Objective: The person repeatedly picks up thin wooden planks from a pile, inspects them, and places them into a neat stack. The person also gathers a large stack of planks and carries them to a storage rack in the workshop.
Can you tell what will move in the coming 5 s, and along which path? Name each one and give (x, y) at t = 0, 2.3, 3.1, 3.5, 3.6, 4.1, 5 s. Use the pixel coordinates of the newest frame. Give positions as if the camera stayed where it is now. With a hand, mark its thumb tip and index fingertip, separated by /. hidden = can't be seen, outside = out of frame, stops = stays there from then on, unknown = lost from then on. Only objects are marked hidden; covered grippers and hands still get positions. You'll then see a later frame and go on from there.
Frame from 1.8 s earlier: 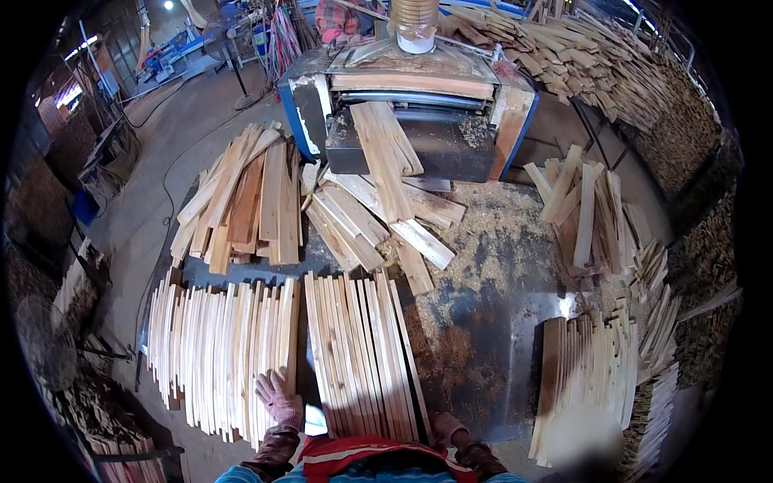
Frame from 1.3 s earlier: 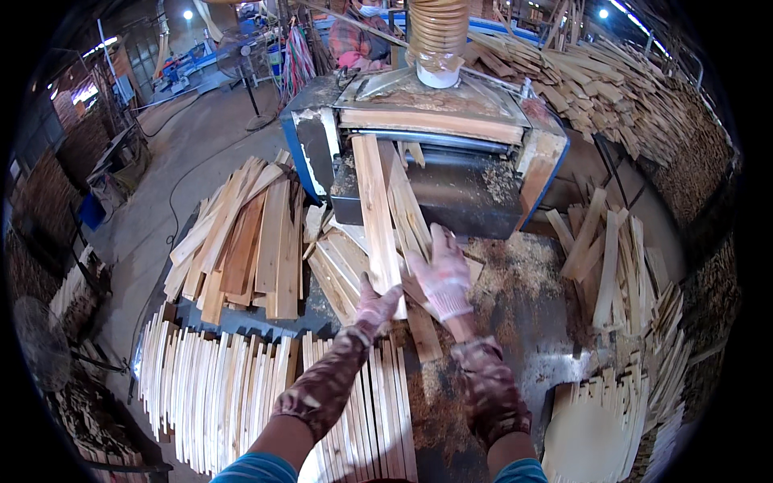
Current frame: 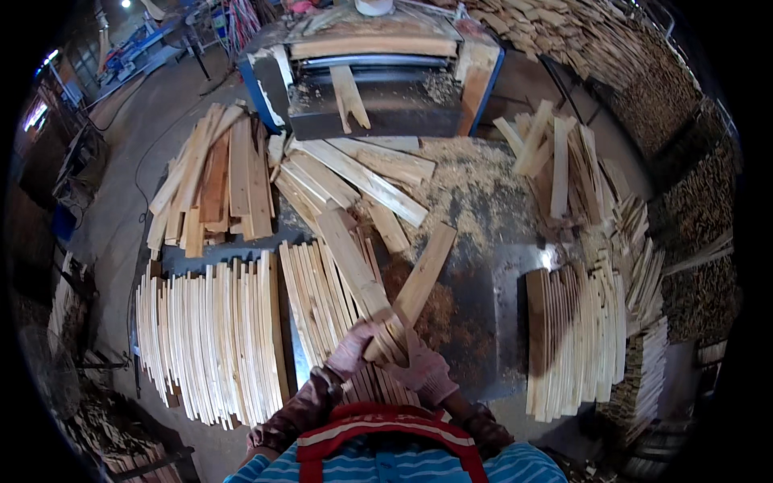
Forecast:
pale pinkish plank: (356, 278) (189, 129) (199, 137) hidden hidden hidden hidden
yellowish wooden plank: (418, 287) (391, 311) hidden hidden hidden hidden hidden
long plank with forked end: (348, 97) (348, 97) (258, 229) (165, 153) (184, 180) stops
smooth tan plank: (377, 184) (377, 184) (378, 199) (384, 230) (376, 232) (294, 212) (273, 286)
light brown plank: hidden (329, 81) (329, 81) (329, 81) (329, 81) (329, 81) (455, 292)
left hand: (379, 326)/(393, 320) (242, 162)/(237, 150) (248, 235)/(252, 230) (223, 165)/(227, 153) (287, 201)/(288, 187) (304, 259)/(326, 250) (265, 313)/(278, 303)
right hand: (390, 365)/(413, 330) (380, 256)/(390, 245) (422, 270)/(428, 256) (438, 303)/(409, 305) (418, 310)/(397, 308) (343, 172)/(360, 146) (468, 345)/(478, 334)

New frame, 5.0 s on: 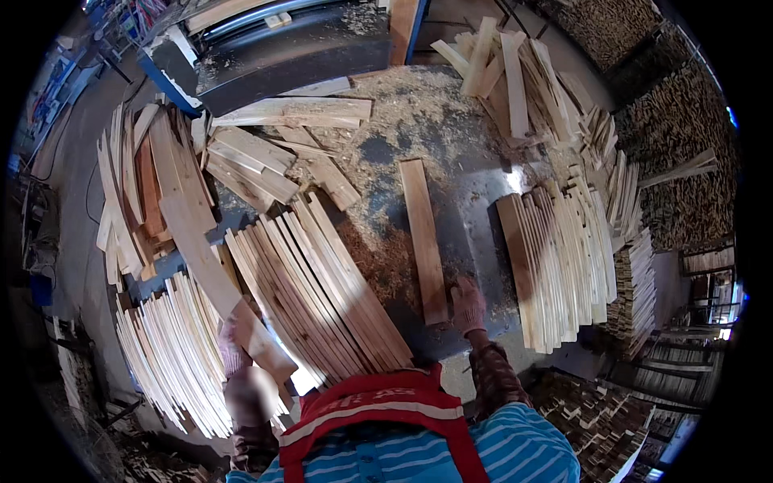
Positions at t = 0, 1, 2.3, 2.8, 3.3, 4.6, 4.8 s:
large stack of thin planks: (316, 296) (316, 296) (318, 294) (318, 295) (315, 299) (338, 281) (342, 283)
smooth tan plank: (223, 287) (223, 297) (267, 311) (268, 314) (266, 319) (285, 289) (288, 286)
light brown plank: (423, 242) (516, 264) (512, 268) hidden hidden hidden hidden
left hand: (229, 312)/(240, 295) (251, 323)/(248, 307) (286, 328)/(281, 325) (278, 331)/(277, 328) (276, 342)/(266, 332) (290, 300)/(281, 288) (323, 295)/(303, 272)
right hand: (450, 291)/(458, 277) (535, 309)/(540, 308) (355, 283)/(372, 271) (355, 266)/(367, 246) (318, 208)/(312, 207) (346, 214)/(350, 188) (355, 206)/(353, 199)

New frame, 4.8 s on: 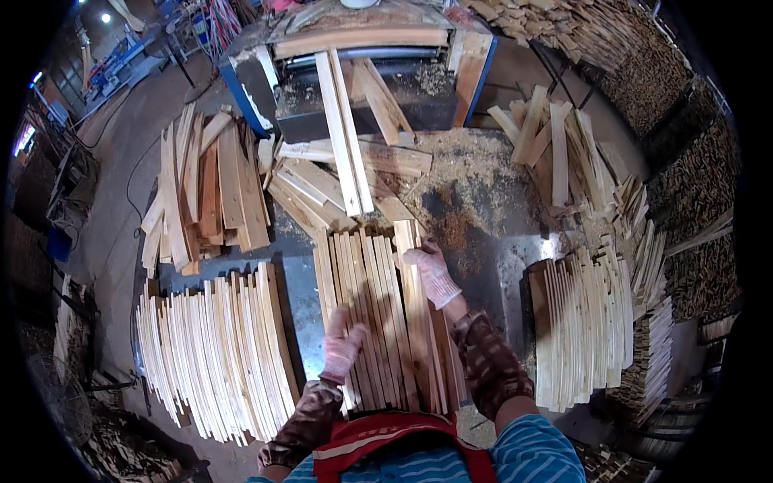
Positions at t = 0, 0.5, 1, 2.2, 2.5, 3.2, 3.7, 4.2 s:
wide plank with dark knot: (415, 302) (415, 296) (364, 284) (234, 172) stops
beige plank with small knots: hidden (356, 99) (356, 99) (336, 162) (284, 186) (250, 144) stops
cracked yellowish plank: (384, 103) (384, 103) (384, 103) (384, 103) (384, 103) (397, 154) (376, 224) (264, 234)
left hand: (365, 329)/(350, 305) (409, 348)/(413, 348) (358, 326)/(359, 324) (341, 234)/(343, 223) (282, 269)/(283, 256) (370, 249)/(367, 237) (395, 261)/(393, 251) (362, 279)/(358, 254)
right hand: (410, 251)/(407, 245) (452, 254)/(451, 253) (442, 330)/(444, 324) (422, 338)/(423, 328) (419, 272)/(427, 255) (422, 238)/(410, 230) (402, 307)/(385, 301) (371, 319)/(368, 280)

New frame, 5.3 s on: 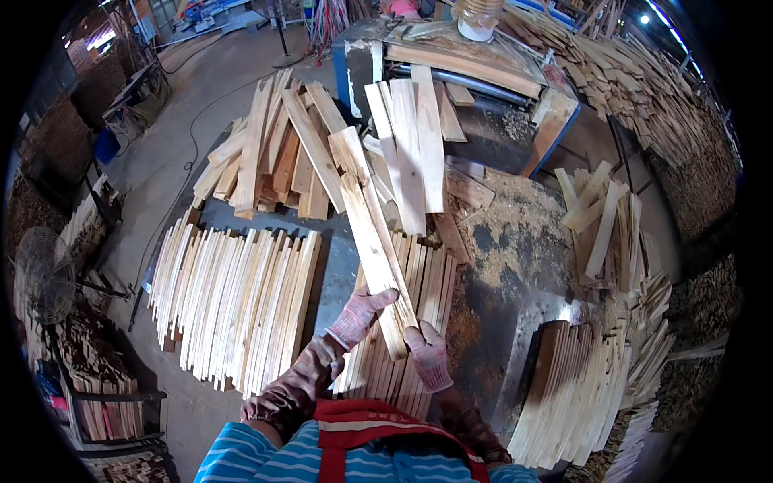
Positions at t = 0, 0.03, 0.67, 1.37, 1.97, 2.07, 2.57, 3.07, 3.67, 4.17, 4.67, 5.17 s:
cracked yellowish plank: (372, 242) (368, 244) (347, 252) (272, 144) (258, 152) stops
peach-toned plank: (449, 118) (449, 118) (449, 118) (449, 118) (422, 143) (436, 182) (446, 272) (450, 340) stops
brown knotty plank: (459, 94) (459, 94) (459, 94) (459, 94) (459, 94) (459, 94) (451, 125) (334, 267) (346, 292) (336, 301) hidden hidden
light tan plank: hidden hidden hidden (450, 89) (450, 89) (450, 89) (450, 89) (450, 89) (425, 120) (525, 246) hidden hidden
wide whitish plank: (429, 139) (429, 139) (429, 139) (429, 139) (429, 139) (429, 139) (429, 139) (429, 139) (429, 139) (429, 139) (429, 139) (424, 162)
left hand: (390, 294)/(392, 286) (390, 295)/(392, 287) (350, 268)/(357, 267) (349, 215)/(350, 217) (336, 207)/(321, 200) (345, 201)/(334, 196) (442, 177)/(441, 174) (320, 344)/(321, 333) (347, 318)/(336, 308) (338, 289)/(323, 274) (381, 201)/(361, 194) (396, 177)/(396, 177)
right hand: (409, 333)/(405, 331) (410, 336)/(406, 334) (417, 328)/(408, 329) (457, 264)/(449, 264) (446, 219)/(444, 218) (467, 260)/(463, 263) (446, 365)/(443, 376) (455, 331)/(453, 334) (427, 188)/(449, 164) (493, 326)/(514, 311) (458, 229)/(469, 212) (465, 226)/(482, 202)

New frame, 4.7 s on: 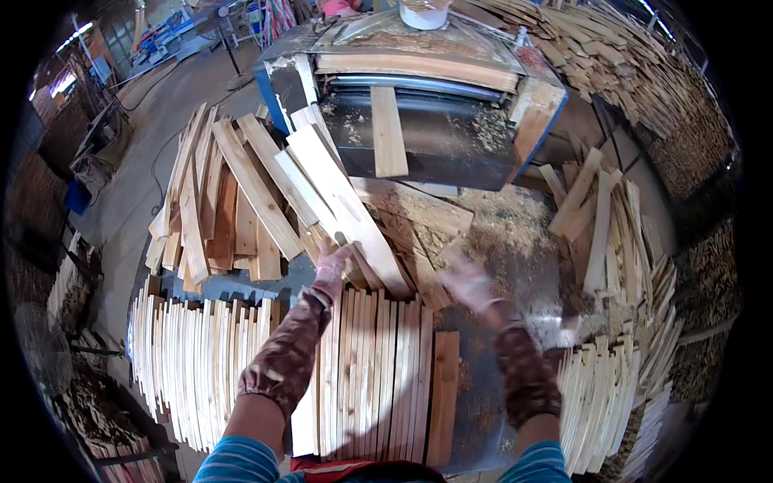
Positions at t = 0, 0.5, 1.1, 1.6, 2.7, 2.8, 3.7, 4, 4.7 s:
pair of narrow white slats: (312, 199) (312, 199) (312, 199) (312, 199) (312, 199) (312, 199) (312, 199) (312, 199) (348, 208)
wide whitish plank: (350, 211) (382, 196) (457, 394) (441, 391) hidden hidden hidden hidden hidden
wide cream plank: (329, 205) (355, 204) (285, 316) (283, 322) (321, 353) (325, 358) hidden hidden hidden
pale straight plank: (388, 130) (388, 130) (388, 130) (388, 130) (361, 216) (363, 259) hidden hidden hidden
wide tan plank: hidden hidden (364, 122) (364, 122) (364, 122) (364, 122) (367, 226) (342, 266) (244, 160)
left hand: (348, 248)/(327, 238) (362, 217)/(363, 215) (308, 284)/(328, 278) (299, 318)/(322, 323) (328, 387)/(311, 370) (338, 373)/(310, 352) (321, 390)/(307, 371) (327, 387)/(306, 365) (321, 359)/(311, 347)
right hand: (441, 275)/(454, 249) (450, 267)/(468, 236) (442, 433)/(442, 425) (435, 442)/(437, 433) (415, 311)/(423, 296) (408, 360)/(411, 351) (386, 313)/(414, 268) (363, 358)/(388, 311) (385, 263)/(402, 230)

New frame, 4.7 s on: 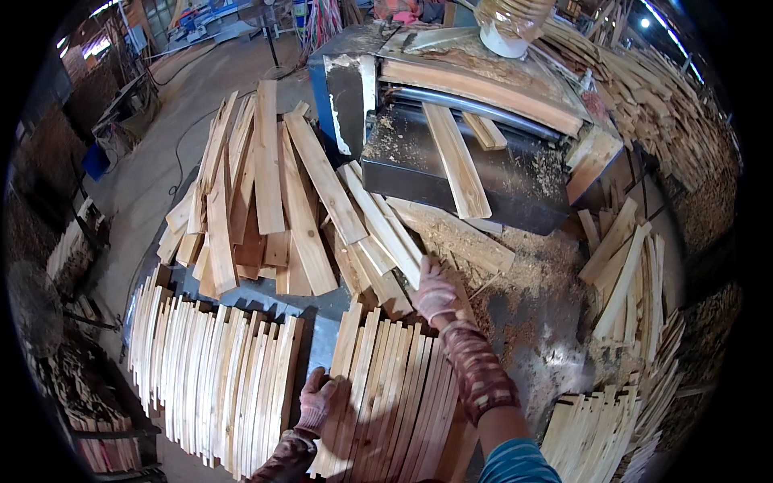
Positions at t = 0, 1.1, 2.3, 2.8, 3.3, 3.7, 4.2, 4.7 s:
large stack of thin planks: (389, 401) (399, 398) (366, 455) outside hidden hidden hidden hidden
pair of narrow white slats: (384, 227) (454, 405) hidden hidden hidden hidden hidden hidden
left hand: (338, 383)/(327, 367) (336, 416)/(319, 406) (296, 443)/(305, 441) (438, 461)/(438, 454) outside unknown
right hand: (416, 290)/(439, 257) (433, 474)/(448, 446) outside outside unknown

